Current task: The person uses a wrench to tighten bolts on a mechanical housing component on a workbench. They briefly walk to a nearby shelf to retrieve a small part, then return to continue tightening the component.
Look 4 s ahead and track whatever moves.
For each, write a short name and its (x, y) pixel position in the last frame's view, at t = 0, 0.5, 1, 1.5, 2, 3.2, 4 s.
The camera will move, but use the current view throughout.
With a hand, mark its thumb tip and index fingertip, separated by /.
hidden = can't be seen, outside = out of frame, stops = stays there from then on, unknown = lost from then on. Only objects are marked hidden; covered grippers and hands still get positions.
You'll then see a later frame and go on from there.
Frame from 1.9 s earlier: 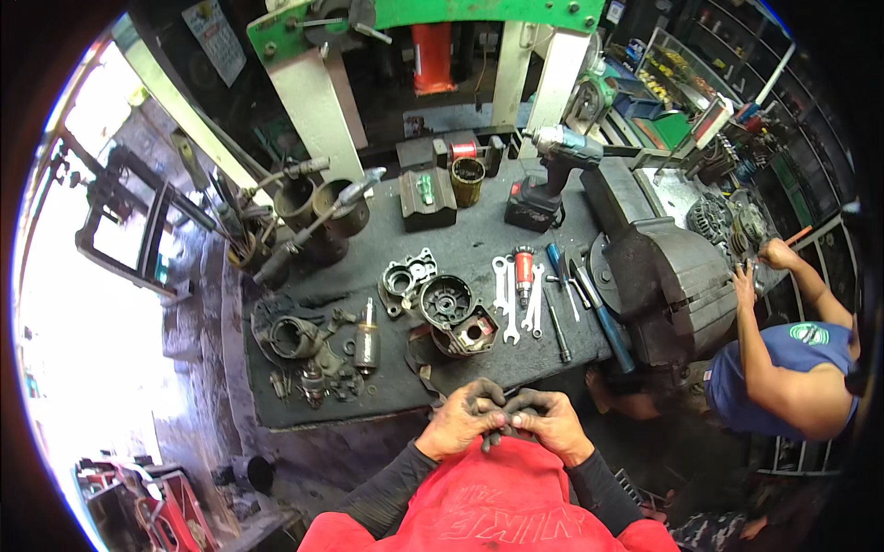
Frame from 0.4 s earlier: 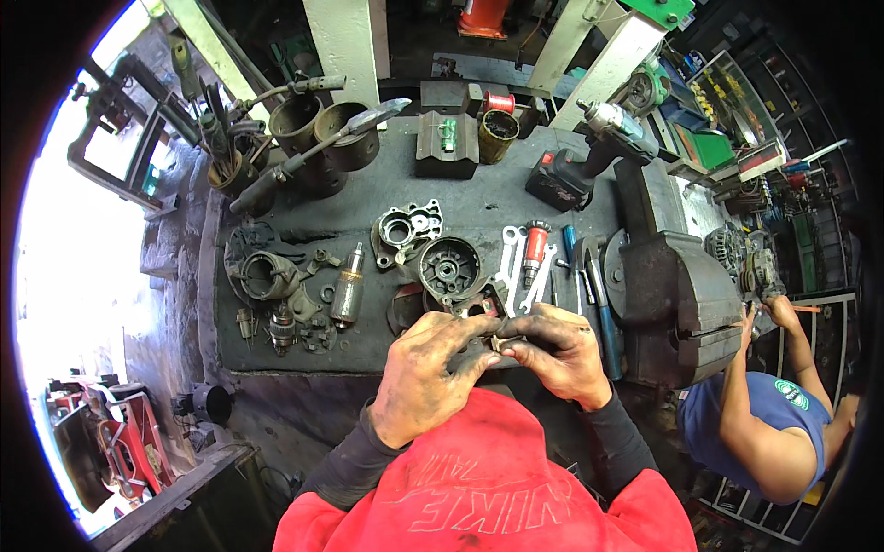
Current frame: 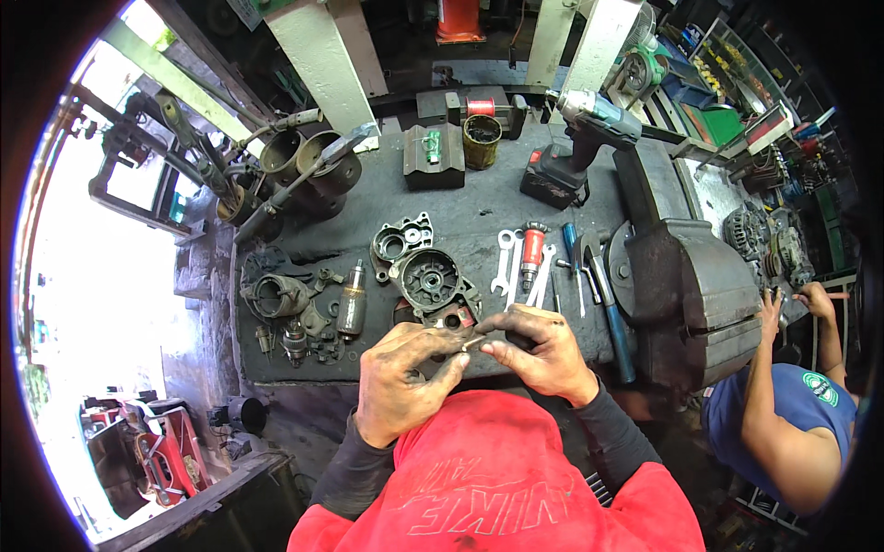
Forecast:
copper terminal bolt: (472, 342) (460, 315) (463, 318) (459, 315) (454, 313) (469, 321) (473, 314)
left hand: (462, 360)/(458, 341) (440, 336)/(442, 325) (446, 337)/(451, 324) (453, 325)/(452, 297) (461, 328)/(460, 280) (470, 325)/(472, 288) (473, 321)/(472, 285)
right hand: (489, 351)/(484, 329) (522, 343)/(517, 338) (493, 330)/(489, 324) (476, 307)/(471, 311) (480, 306)/(478, 313) (489, 305)/(489, 313) (490, 303)/(491, 314)

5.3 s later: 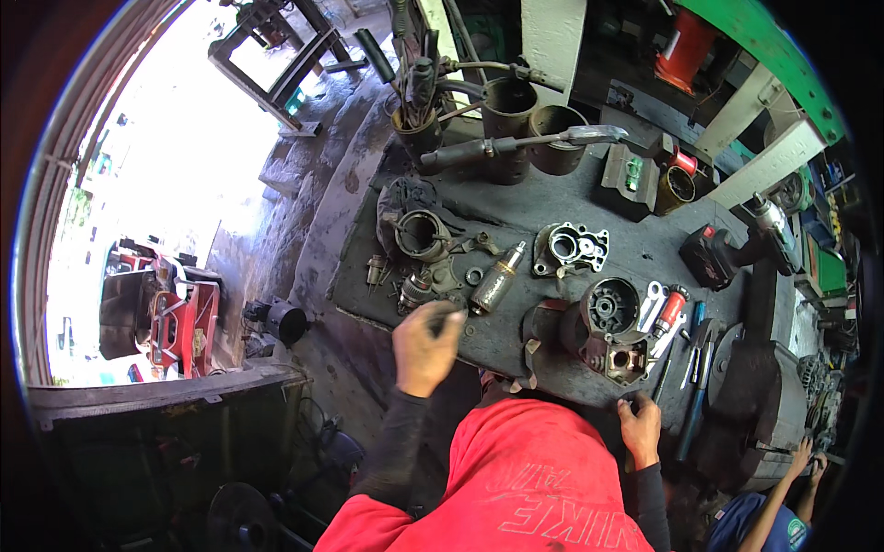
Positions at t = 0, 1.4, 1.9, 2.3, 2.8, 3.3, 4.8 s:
small black insulator bushing: hidden (652, 390) (636, 362) hidden hidden hidden outside
left hand: (459, 316)/(454, 306) (613, 396)/(616, 377) (618, 365)/(638, 339) (615, 365)/(643, 348) (612, 355)/(642, 332) (609, 357)/(635, 342) outside
right hand: (622, 401)/(627, 404) (651, 395)/(650, 389) (637, 364)/(639, 363) (639, 360)/(635, 356) (634, 357)/(622, 356) (625, 364)/(617, 355) outside

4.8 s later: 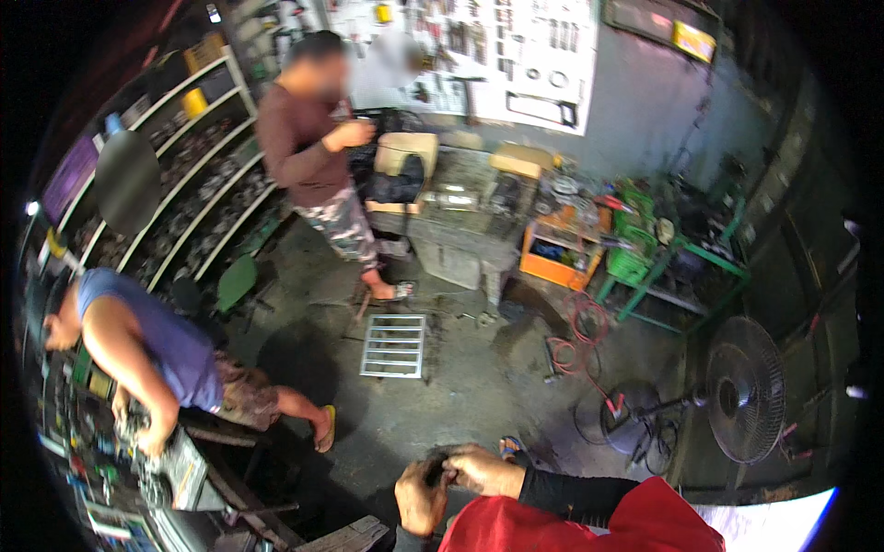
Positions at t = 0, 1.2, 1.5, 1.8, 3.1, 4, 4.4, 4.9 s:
small black insulator bushing: (437, 469) (543, 210) hidden hidden (517, 205) stops
left hand: (449, 473)/(441, 461) (548, 212)/(547, 213) (536, 197)/(534, 199) (542, 188)/(539, 192) (519, 209)/(519, 207) stops
right hand: (443, 463)/(435, 463) (568, 216)/(559, 221) (572, 201)/(566, 208) (593, 183)/(589, 188) (584, 182)/(584, 184) (574, 194)/(576, 196) (573, 196)/(576, 196) (579, 189)/(579, 190)

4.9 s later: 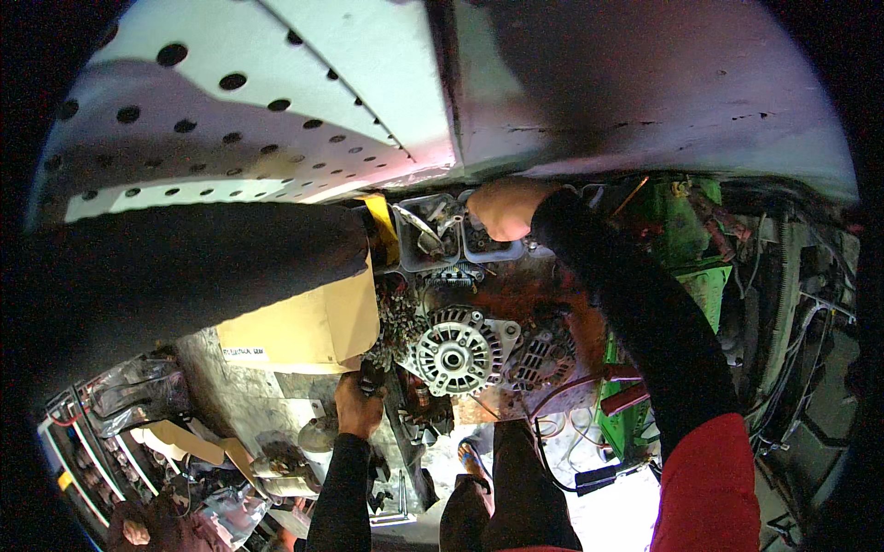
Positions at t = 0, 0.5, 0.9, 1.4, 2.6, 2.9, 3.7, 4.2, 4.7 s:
small black insulator bushing: (369, 379) (370, 379) (372, 379) (372, 379) outside outside outside outside outside
left hand: (380, 391)/(373, 377) (382, 392)/(373, 376) (383, 391)/(375, 375) (381, 392)/(375, 373) outside/(424, 543) outside outside outside outside
right hand: (496, 229)/(496, 223) (492, 235)/(498, 231) (486, 235)/(492, 232) (492, 232)/(493, 229) outside outside outside outside outside

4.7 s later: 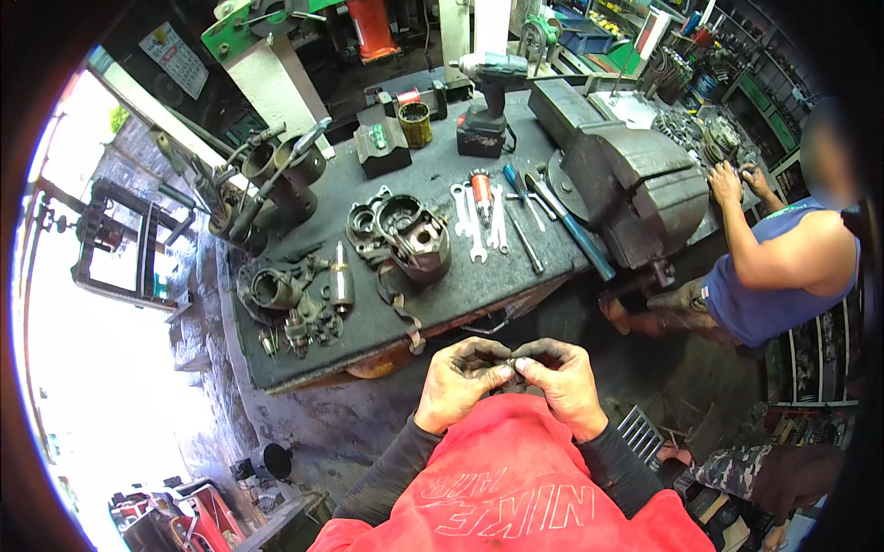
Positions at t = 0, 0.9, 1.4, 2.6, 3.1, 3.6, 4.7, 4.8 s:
small black insulator bushing: (510, 364) (494, 260) (469, 230) (457, 235) stops
left hand: (509, 373)/(506, 351) (483, 259)/(480, 253) (438, 254)/(419, 240) (448, 257)/(434, 242) stops
right hand: (520, 363)/(515, 355) (497, 262)/(485, 253) (470, 232)/(465, 225) (460, 235)/(452, 229) (451, 222)/(465, 247) (455, 225)/(456, 231) (451, 223)/(468, 245) (451, 227)/(464, 243)

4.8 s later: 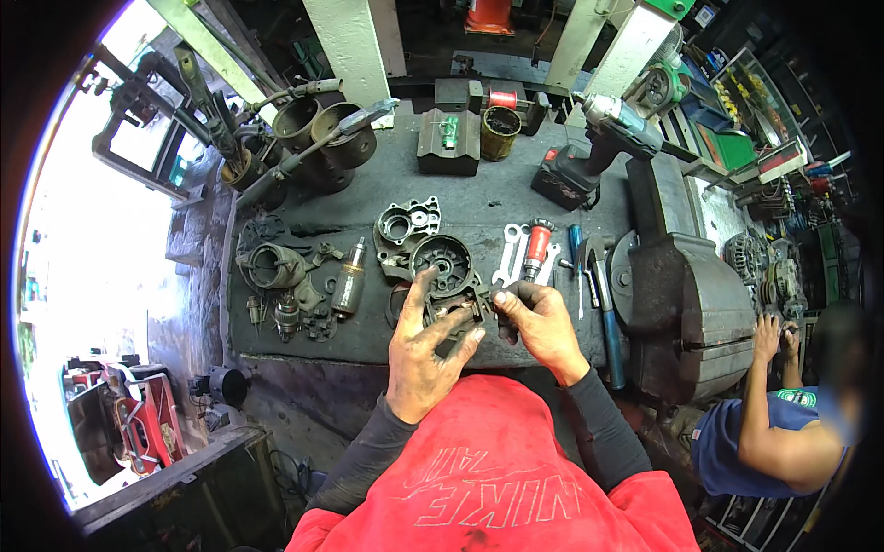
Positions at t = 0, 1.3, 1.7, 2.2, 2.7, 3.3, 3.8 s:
right hand: (492, 293)/(497, 312) (519, 268)/(509, 313) (527, 282)/(500, 318) (533, 281)/(504, 311) (526, 286)/(505, 321) (499, 286)/(488, 312) (493, 287)/(482, 309)

